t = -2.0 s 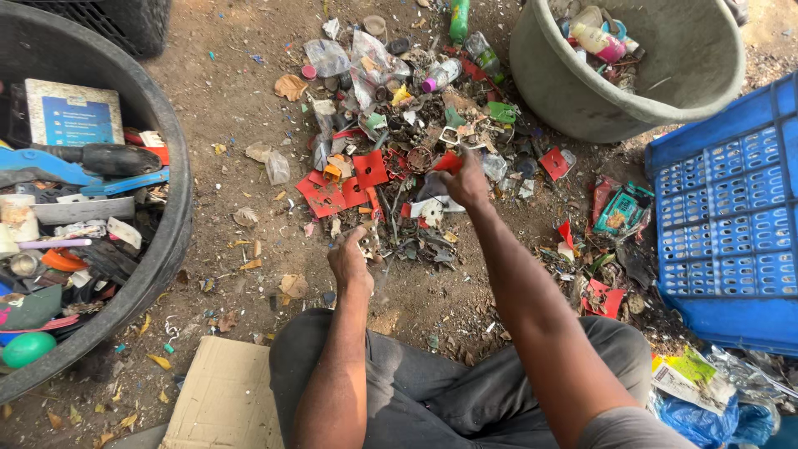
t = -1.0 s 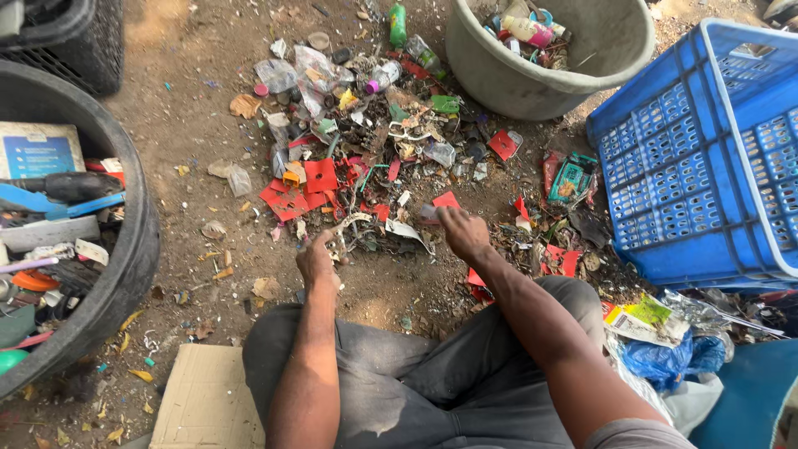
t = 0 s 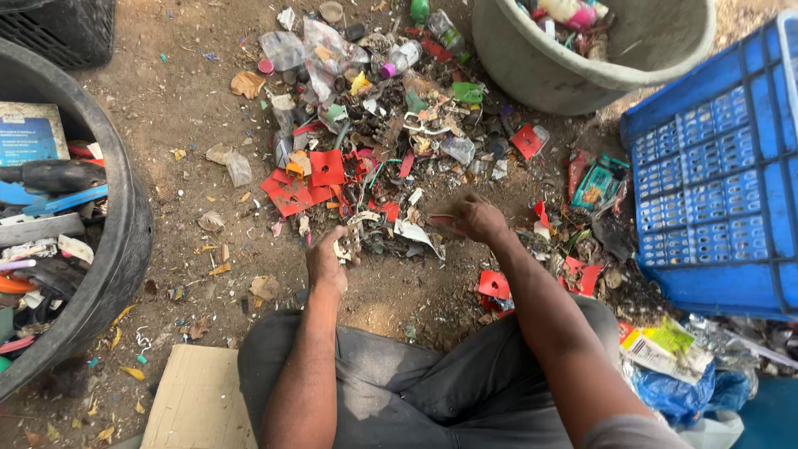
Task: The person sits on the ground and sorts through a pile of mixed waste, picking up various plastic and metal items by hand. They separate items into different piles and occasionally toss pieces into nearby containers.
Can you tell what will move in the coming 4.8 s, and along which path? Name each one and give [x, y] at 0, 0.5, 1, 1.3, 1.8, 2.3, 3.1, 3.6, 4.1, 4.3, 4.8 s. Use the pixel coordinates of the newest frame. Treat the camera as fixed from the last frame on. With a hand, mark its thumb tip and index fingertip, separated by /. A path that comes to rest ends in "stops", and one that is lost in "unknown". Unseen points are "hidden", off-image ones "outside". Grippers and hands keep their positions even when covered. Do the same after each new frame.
bunch of small white plastic scraps: [343, 249] [348, 243] [347, 244] [365, 245] [364, 256] [355, 255] [359, 252] [357, 250] [363, 249] [369, 256] [360, 255]
red square plate with a hole: [443, 217] [466, 240] [465, 244] stops
flat dull pink plastic piece: [439, 227] [441, 228] [444, 228] [446, 228] [420, 236] outside hidden hidden hidden hidden hidden
curved white plastic strip: [415, 233] [415, 233] [415, 233] [415, 233] [415, 233] [415, 233] [487, 144] [516, 229] stops
flat dark grey plastic piece: hidden hidden hidden hidden hidden hidden [413, 246] [414, 241] [400, 228] [353, 249] [353, 246]
left hand: [337, 228]/[346, 229] [332, 222]/[349, 230] [331, 223]/[344, 227] [360, 247]/[361, 226] [372, 252]/[372, 233] [353, 235]/[356, 222] [353, 222]/[367, 227] [349, 222]/[363, 224] [351, 222]/[366, 225] [358, 228]/[364, 225] [356, 232]/[350, 218]
right hand: [447, 226]/[449, 209] [449, 231]/[465, 220] [452, 243]/[448, 225] [439, 226]/[448, 229] [422, 226]/[418, 219] [449, 207]/[448, 187] [497, 152]/[496, 154] [421, 243]/[421, 230] [424, 222]/[427, 226] [408, 241]/[409, 233] [471, 240]/[467, 231]

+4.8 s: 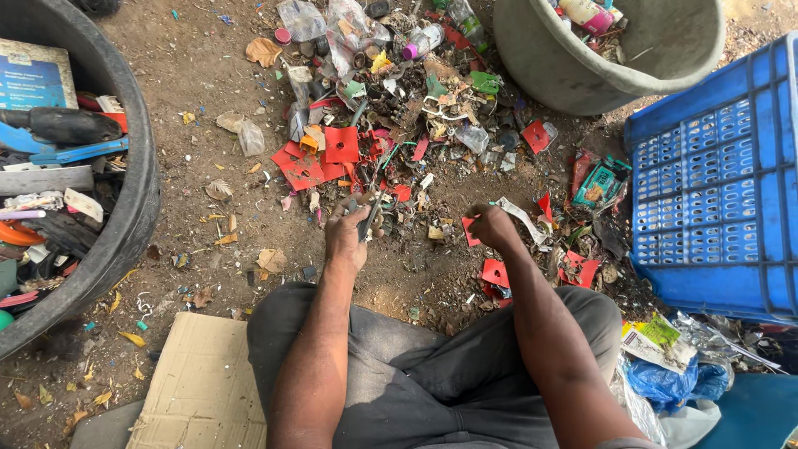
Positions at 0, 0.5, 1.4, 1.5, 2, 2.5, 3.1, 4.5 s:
small cream plastic fragment: hidden [421, 201] [442, 206] [454, 193] hidden hidden hidden hidden
left hand: [365, 208]/[359, 194] [365, 209]/[359, 195] [363, 211]/[358, 198] [362, 210]/[357, 197] [367, 210]/[361, 197] [353, 202]/[367, 201] [350, 201]/[365, 204] [371, 222]/[383, 239]
right hand: [474, 228]/[470, 218] [426, 231]/[424, 214] [445, 213]/[442, 220] [457, 199]/[452, 204] [424, 231]/[427, 229] [423, 195]/[415, 184] [411, 210]/[413, 194] [422, 254]/[417, 251]

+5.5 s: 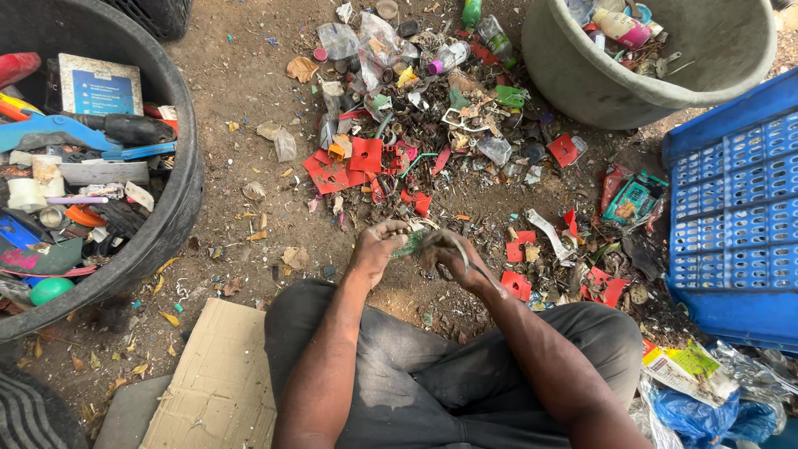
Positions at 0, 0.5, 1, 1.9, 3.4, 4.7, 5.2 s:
left hand: [404, 237]/[406, 226] [397, 226]/[394, 215] [391, 218]/[388, 215] [399, 225]/[397, 222] [394, 222]/[393, 222] [400, 228]/[396, 230] [402, 226]/[401, 229]
right hand: [432, 248]/[425, 247] [467, 212]/[462, 213] [464, 152]/[470, 153] [502, 184]/[507, 168] [461, 220]/[466, 205] [452, 244]/[465, 238] [428, 238]/[426, 225]

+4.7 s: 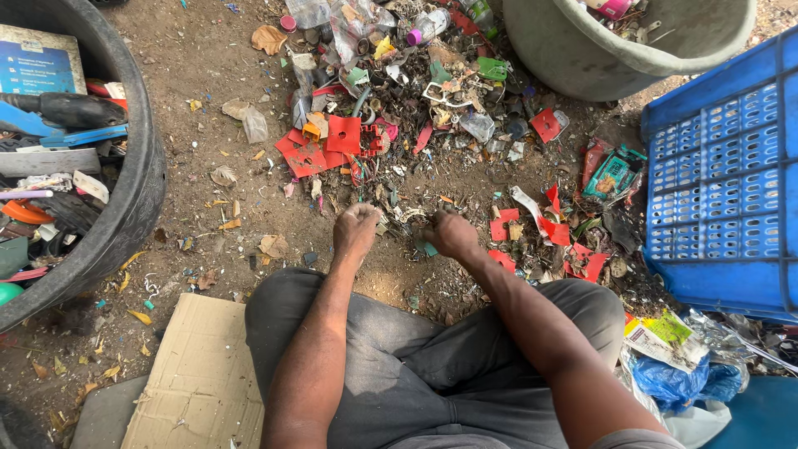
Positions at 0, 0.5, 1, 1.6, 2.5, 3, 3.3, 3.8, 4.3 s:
left hand: [378, 214]/[374, 215] [379, 212]/[379, 214] [362, 201]/[371, 211] [362, 201]/[363, 207] [364, 199]/[365, 203] [366, 200]/[367, 204] [372, 201]/[372, 206] [394, 258]/[392, 262] [407, 228]/[402, 225]
right hand: [432, 227]/[445, 221] [407, 222]/[404, 209] [408, 205]/[408, 205] [427, 213]/[429, 203] [435, 218]/[432, 219] [426, 239]/[432, 244] [425, 226]/[424, 220] [444, 244]/[445, 246] [423, 226]/[413, 227]

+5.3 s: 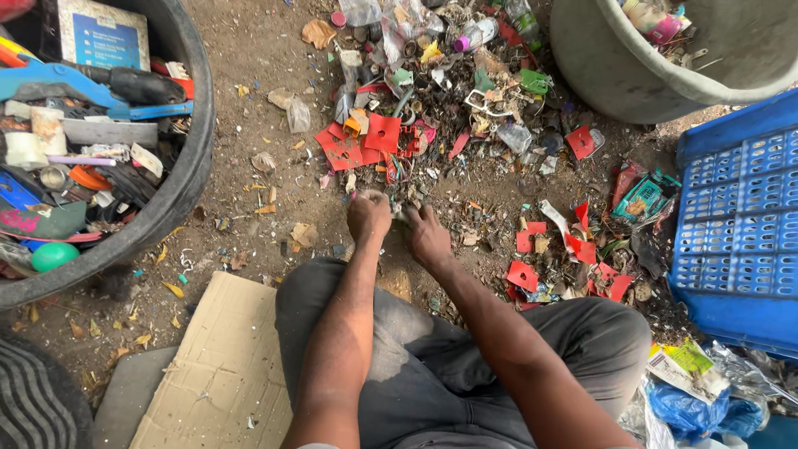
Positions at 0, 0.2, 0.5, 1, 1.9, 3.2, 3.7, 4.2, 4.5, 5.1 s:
long pinkish-red plastic piece: [459, 145] [459, 145] [459, 145] [459, 145] [459, 145] [459, 145] [459, 145] [462, 150] [434, 155] [60, 76]
small bright red plastic part: hidden hidden hidden hidden [403, 142] [428, 175] [466, 171] [442, 181] [453, 195] [414, 137]
left hand: [380, 198]/[383, 199] [394, 218]/[396, 217] [402, 225]/[402, 225] [409, 236]/[407, 216] [356, 181]/[364, 188] [365, 179]/[367, 184] [388, 182]/[392, 194] [395, 182]/[398, 189] [404, 187]/[406, 189] [387, 182]/[389, 184]
right hand: [408, 232]/[411, 215] [433, 232]/[433, 227] [462, 229]/[462, 223] [472, 220]/[471, 215] [431, 177]/[430, 177] [440, 173]/[443, 168] [471, 169]/[465, 171] [450, 181]/[445, 181] [458, 203]/[459, 200] [416, 140]/[412, 134]

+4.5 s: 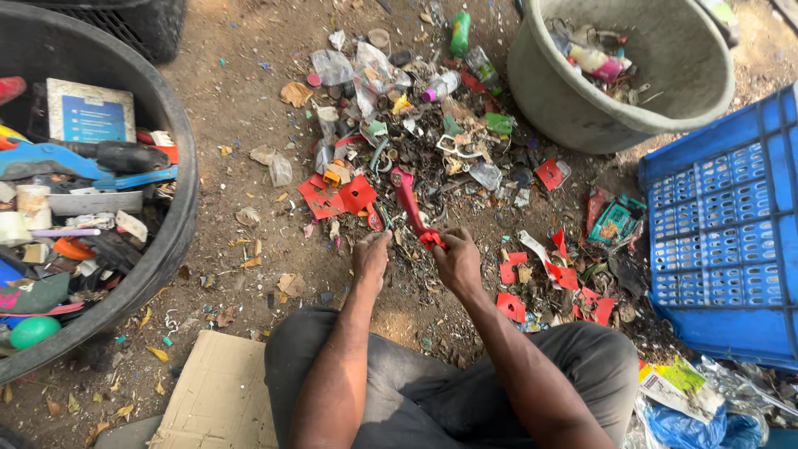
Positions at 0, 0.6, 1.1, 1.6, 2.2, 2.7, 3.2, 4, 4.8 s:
long pinkish-red plastic piece: [409, 203] [48, 159] [32, 164] stops
small bright red plastic part: [431, 238] [394, 194] [590, 49] stops
grey and black plastic parts: hidden hidden hidden [446, 231] [373, 238] [373, 237] [277, 238] [357, 219] [401, 267]
left hand: [385, 234]/[387, 236] [367, 231]/[370, 233] [368, 234]/[370, 237] [378, 233]/[379, 237] [378, 242]/[371, 230] [355, 218]/[366, 219] [274, 238]/[270, 233] [336, 206]/[348, 202] [373, 246]/[386, 247]
right hand: [437, 246]/[438, 243] [390, 191]/[386, 186] [426, 197]/[432, 201] [448, 239]/[450, 235] [412, 205]/[417, 202] [447, 229]/[446, 224] [376, 163]/[382, 172] [440, 265]/[437, 259] [434, 254]/[433, 248]

